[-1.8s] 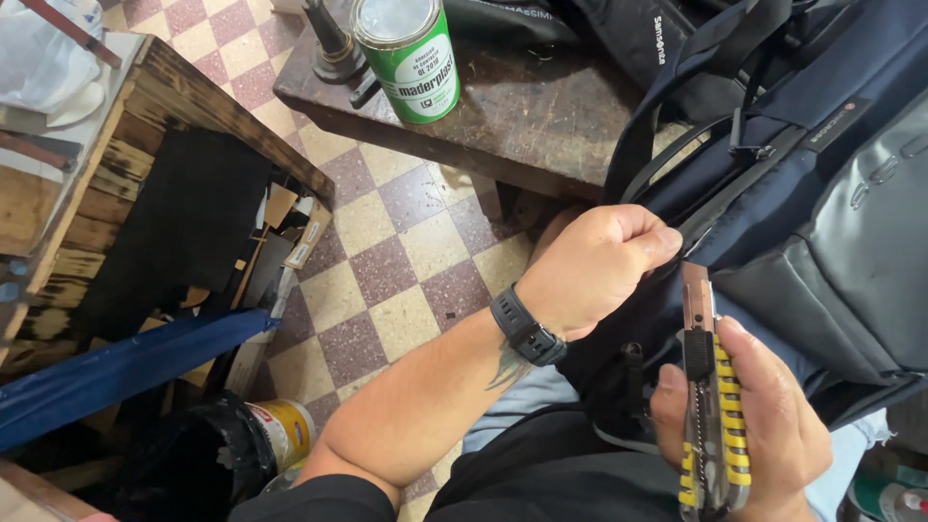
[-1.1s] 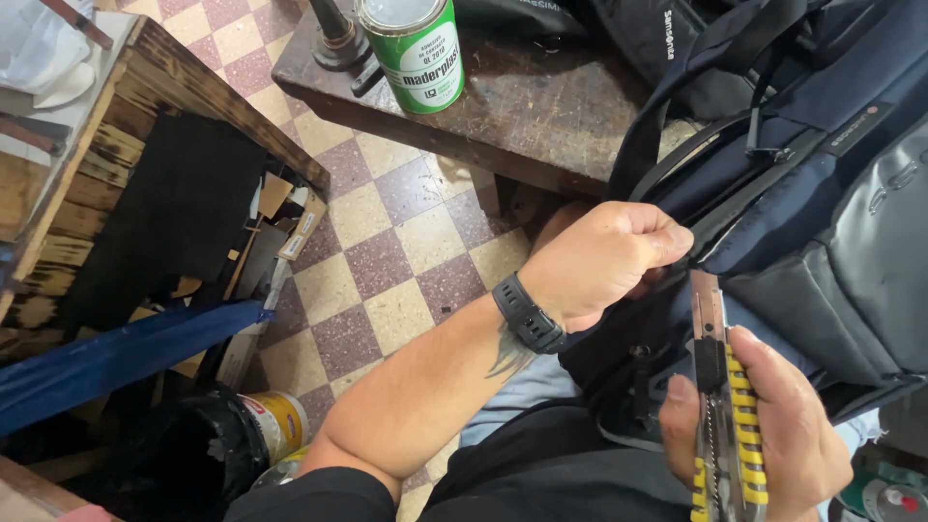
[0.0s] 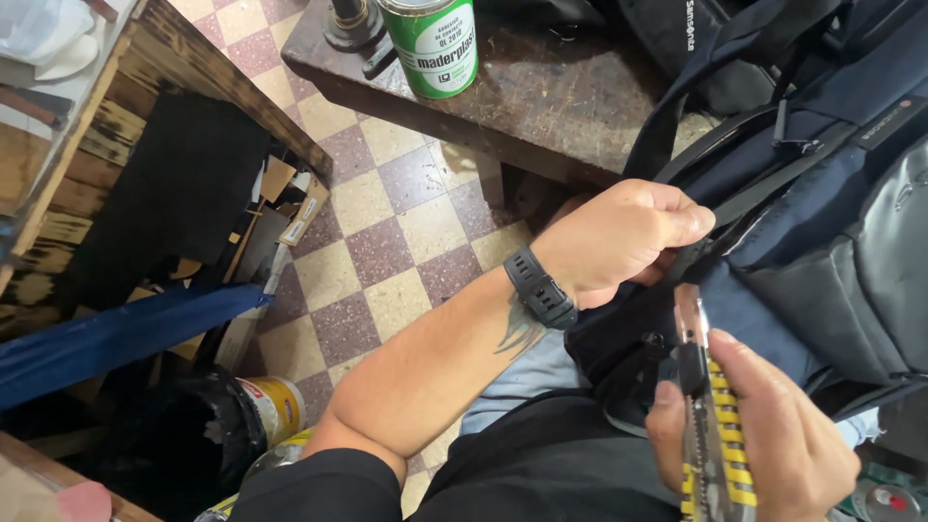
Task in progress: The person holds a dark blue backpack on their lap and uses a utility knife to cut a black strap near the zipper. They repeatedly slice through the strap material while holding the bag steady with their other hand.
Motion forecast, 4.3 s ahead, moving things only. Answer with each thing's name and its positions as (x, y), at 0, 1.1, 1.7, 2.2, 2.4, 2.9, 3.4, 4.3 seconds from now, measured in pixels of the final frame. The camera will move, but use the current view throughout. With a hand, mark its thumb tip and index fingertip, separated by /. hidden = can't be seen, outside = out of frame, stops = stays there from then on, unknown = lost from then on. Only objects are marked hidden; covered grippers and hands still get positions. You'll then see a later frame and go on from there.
yellow and black utility knife: (706, 409) (697, 412) (782, 394) (688, 397) (682, 393) (733, 424) (735, 443) (745, 463)
dark blue backpack: (805, 249) (795, 255) (773, 252) (767, 252) (763, 254) (797, 266) (815, 261) (823, 273)
left hand: (709, 215)/(707, 239) (705, 213)/(701, 234) (648, 288)/(631, 286) (630, 267)/(629, 288) (631, 268)/(632, 288) (662, 273)/(650, 288) (671, 279)/(661, 294) (668, 278)/(657, 290)
right hand: (675, 373)/(719, 341) (662, 384)/(708, 349) (730, 395)/(798, 339) (654, 368)/(707, 328) (647, 361)/(695, 321) (688, 409)/(752, 350) (685, 403)/(747, 363) (708, 442)/(758, 395)

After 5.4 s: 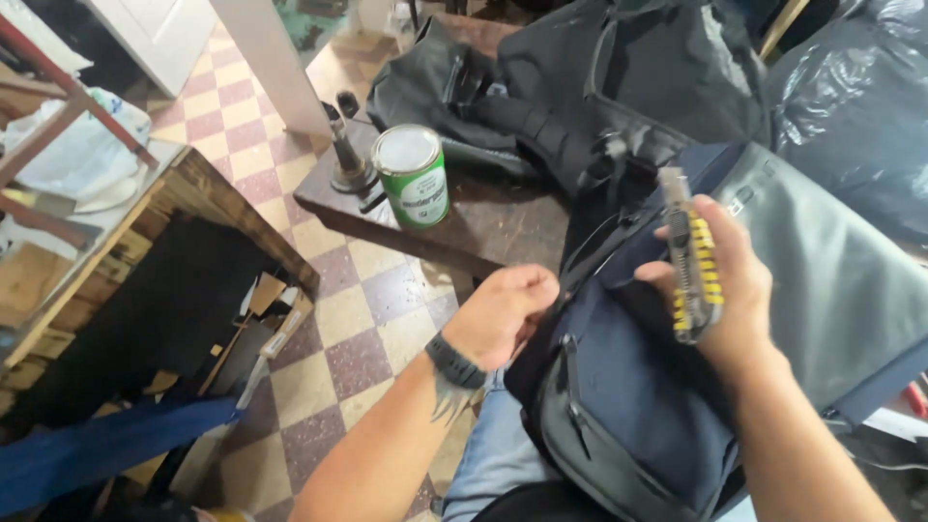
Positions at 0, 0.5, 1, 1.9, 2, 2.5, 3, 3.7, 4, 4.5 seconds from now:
yellow and black utility knife: (692, 258) (715, 278) outside (775, 379) (803, 392) (783, 396) (823, 432) (799, 466) (791, 465) (817, 472)
dark blue backpack: (718, 319) (764, 341) outside (756, 363) (749, 363) (741, 370) (755, 364) (793, 369) (805, 372) (786, 373)
left hand: (557, 292)/(540, 301) (548, 386)/(552, 366) unknown
right hand: (643, 271)/(703, 205) (661, 278)/(738, 218) outside (744, 386)/(811, 325) (763, 404)/(813, 346) (712, 419)/(843, 368) (798, 444)/(841, 395) (757, 427)/(797, 388) (745, 417)/(782, 389) (775, 446)/(802, 410)

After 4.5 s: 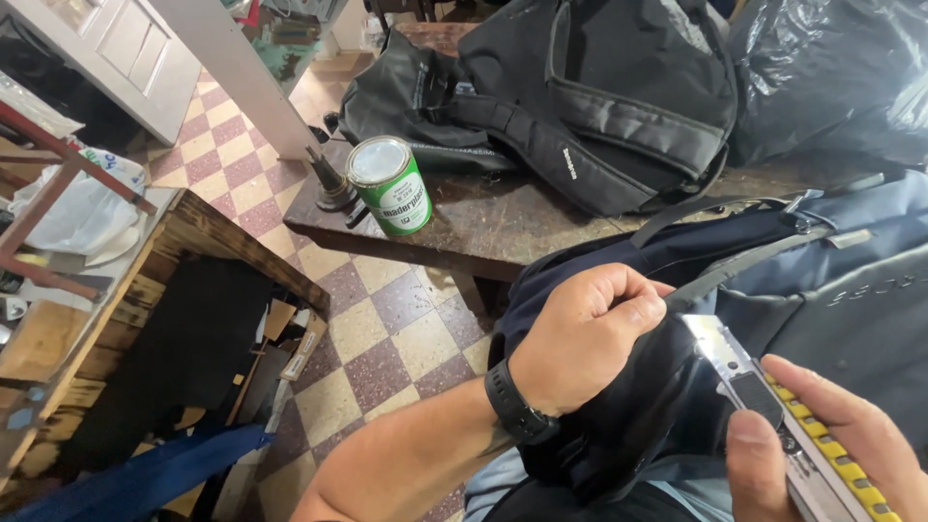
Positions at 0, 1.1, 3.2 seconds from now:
yellow and black utility knife: (783, 428) (752, 392) (752, 426)
dark blue backpack: (747, 334) (730, 310) (738, 327)
left hand: (652, 301)/(657, 320) (642, 271)/(638, 290) (649, 279)/(645, 296)
right hand: (738, 407)/(767, 368) (710, 349)/(733, 325) (739, 348)/(733, 387)

